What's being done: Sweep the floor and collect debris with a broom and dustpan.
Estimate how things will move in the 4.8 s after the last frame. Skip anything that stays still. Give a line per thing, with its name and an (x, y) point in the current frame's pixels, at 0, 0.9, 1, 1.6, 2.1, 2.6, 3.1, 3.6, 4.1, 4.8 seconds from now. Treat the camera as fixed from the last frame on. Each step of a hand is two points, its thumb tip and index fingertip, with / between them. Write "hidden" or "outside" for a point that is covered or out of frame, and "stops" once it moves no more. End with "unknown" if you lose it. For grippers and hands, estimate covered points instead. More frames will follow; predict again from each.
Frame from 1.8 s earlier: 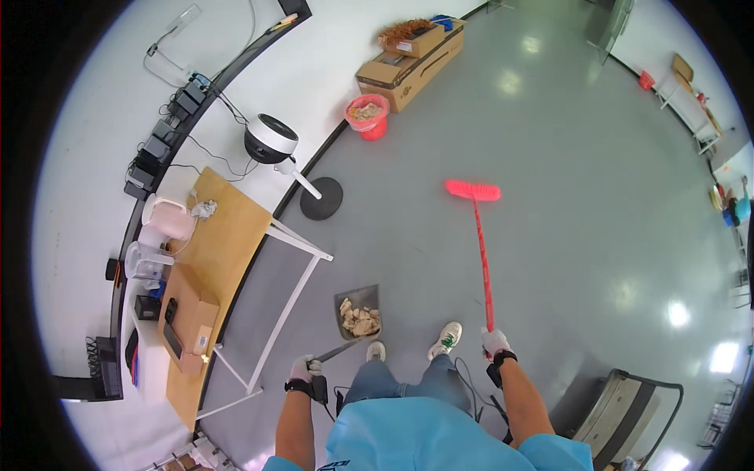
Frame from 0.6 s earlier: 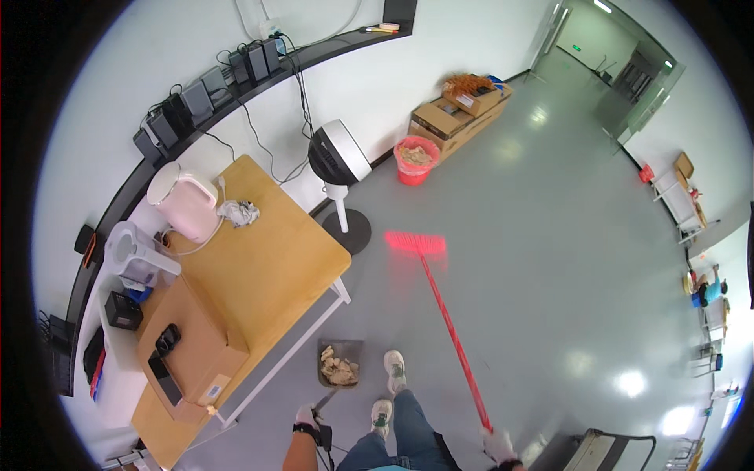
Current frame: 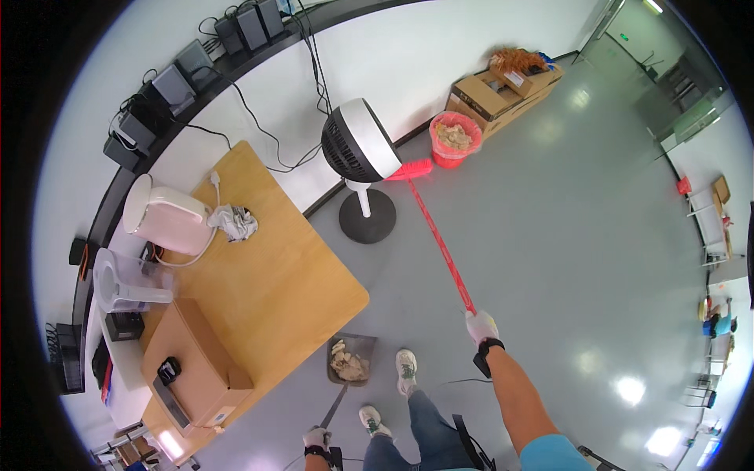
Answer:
red long-handled broom: (432, 228) outside outside outside outside outside outside outside outside outside
gray long-handled dustpan with paper scraps: (350, 361) (366, 453) (376, 461) outside outside outside outside outside outside outside
left hand: (325, 431)/(326, 431) outside outside outside outside outside outside outside outside outside
right hand: (470, 312)/(475, 321) outside outside outside outside outside outside outside unknown

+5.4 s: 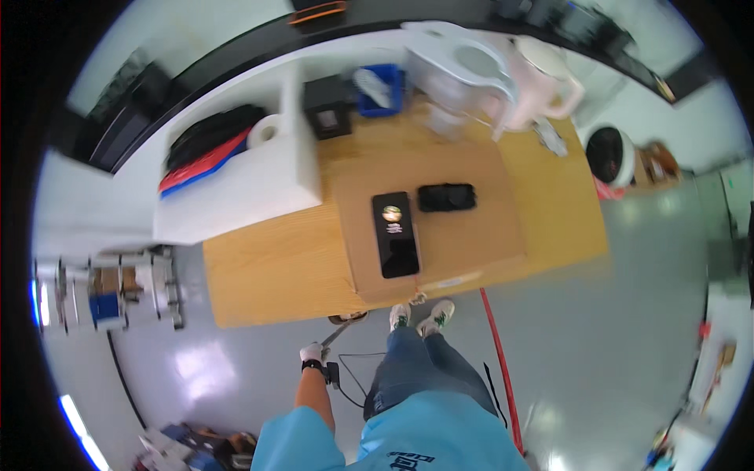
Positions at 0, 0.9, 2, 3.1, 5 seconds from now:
red long-handled broom: (496, 339) (460, 378) (487, 439) (446, 427) (421, 445)
gray long-handled dustpan with paper scraps: (346, 319) (373, 307) (417, 360) (429, 373) (422, 351)
left hand: (319, 345)/(323, 346) (331, 331)/(334, 331) (358, 340)/(366, 332) (394, 357)/(394, 356) (327, 333)/(330, 329)
right hand: (516, 455)/(521, 462) (430, 468)/(431, 470) (410, 461)/(423, 463) (353, 470)/(373, 468) outside

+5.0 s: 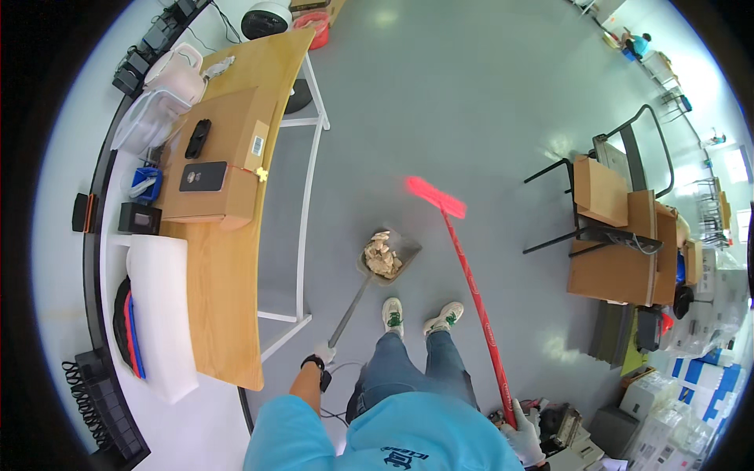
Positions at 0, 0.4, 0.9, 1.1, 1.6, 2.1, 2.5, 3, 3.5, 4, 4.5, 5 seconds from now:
red long-handled broom: (470, 280) (487, 271) (539, 200) (561, 183) (523, 182) (474, 158) (452, 173) (467, 177) (426, 193) (378, 191) (350, 175) (424, 207)
gray long-handled dustpan with paper scraps: (386, 258) (390, 246) (397, 221) (404, 199) (381, 239) (377, 264) (398, 269) (458, 273) (437, 283) (418, 273) (417, 271) (432, 286)
left hand: (336, 344)/(336, 341) (356, 324)/(353, 325) (356, 249)/(354, 253) (362, 236)/(360, 243) (387, 273)/(391, 276) (422, 284)/(426, 286) (442, 291)/(443, 292) (497, 300)/(504, 300) (501, 322)/(508, 323) (491, 313)/(493, 312) (493, 311)/(492, 310) (501, 326)/(504, 324)
right hand: (505, 426)/(515, 400) (513, 404)/(519, 386) (568, 333)/(570, 319) (592, 305)/(592, 290) (593, 279)/(589, 261) (585, 226)/(577, 209) (560, 196)/(554, 188) (569, 197)/(571, 195) (559, 201)/(559, 195) (474, 198)/(478, 196) (419, 186)/(425, 185) (541, 212)/(541, 211)

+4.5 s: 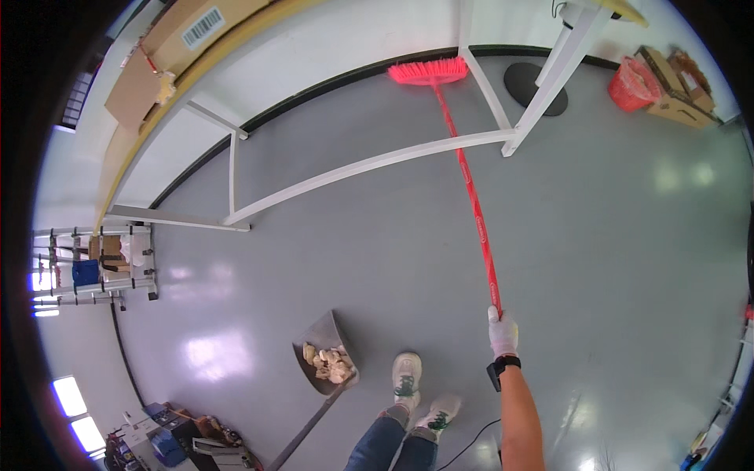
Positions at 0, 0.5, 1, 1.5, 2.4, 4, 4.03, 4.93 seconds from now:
red long-handled broom: (468, 179) (454, 333) (479, 463) (450, 428) outside outside outside outside
gray long-handled dustpan with paper scraps: (326, 357) (284, 395) (253, 430) (234, 378) (269, 342) (297, 342) (294, 343) (239, 368)
left hand: outside outside outside (190, 410)/(197, 407) (213, 360)/(218, 356) (202, 370)/(209, 353) (202, 369)/(209, 353) (196, 398)/(204, 389)
right hand: (490, 313)/(497, 320) outside outside outside unknown

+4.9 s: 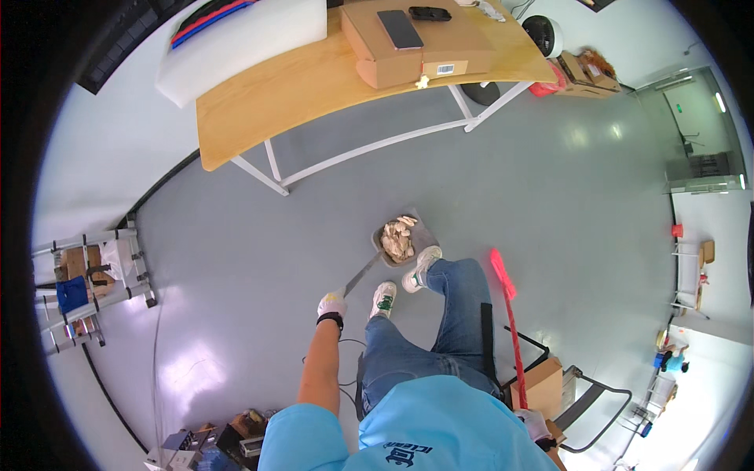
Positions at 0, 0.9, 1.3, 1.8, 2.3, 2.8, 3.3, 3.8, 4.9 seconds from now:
red long-handled broom: (514, 332) (513, 329) (510, 333) (510, 327) (520, 319) (516, 322) (514, 325) (525, 317) (539, 314)
gray long-handled dustpan with paper scraps: (401, 239) (392, 241) (401, 240) (406, 228) (418, 222) (415, 226) (414, 226) (428, 219) (461, 205)
left hand: (340, 299)/(344, 290) (357, 289)/(359, 282) (350, 292)/(352, 285) (376, 273)/(376, 272) (381, 261)/(379, 259) (376, 264)/(376, 263) (363, 269)/(364, 265) (369, 257)/(369, 254) (369, 235)/(363, 235)
right hand: (515, 413)/(518, 414) (525, 406)/(523, 404) (514, 414)/(512, 419) (510, 408)/(509, 414) (506, 404)/(509, 406) (503, 406)/(506, 407) (503, 403)/(507, 405) (500, 399)/(503, 401) (485, 399)/(482, 403)

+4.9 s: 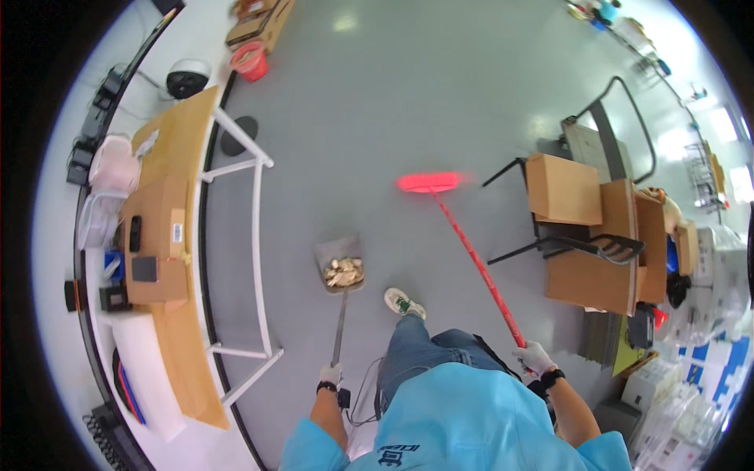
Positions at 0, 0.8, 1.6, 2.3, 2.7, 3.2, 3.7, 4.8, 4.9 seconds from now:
red long-handled broom: (470, 250) (472, 298) (536, 309) (465, 361) (575, 357) (466, 359) (395, 368) (448, 375) (442, 377)
gray long-handled dustpan with paper scraps: (342, 266) (362, 239) (404, 235) (441, 236) (450, 240) (447, 237) (443, 242) (299, 291) (289, 309)
left hand: (340, 365)/(339, 367) (325, 263)/(323, 270) (340, 214)/(337, 215) (396, 213)/(392, 214) (396, 212)/(392, 212) (402, 211)/(398, 212) (404, 224)/(400, 228) (252, 320)/(247, 322) (242, 337)/(238, 339)
right hand: (516, 351)/(519, 353) (463, 407)/(459, 416) (473, 359)/(458, 363) (346, 401)/(332, 399) (527, 377)/(511, 378) (371, 387)/(360, 388) (272, 397)/(261, 396) (398, 437)/(403, 437) (391, 438)/(395, 438)

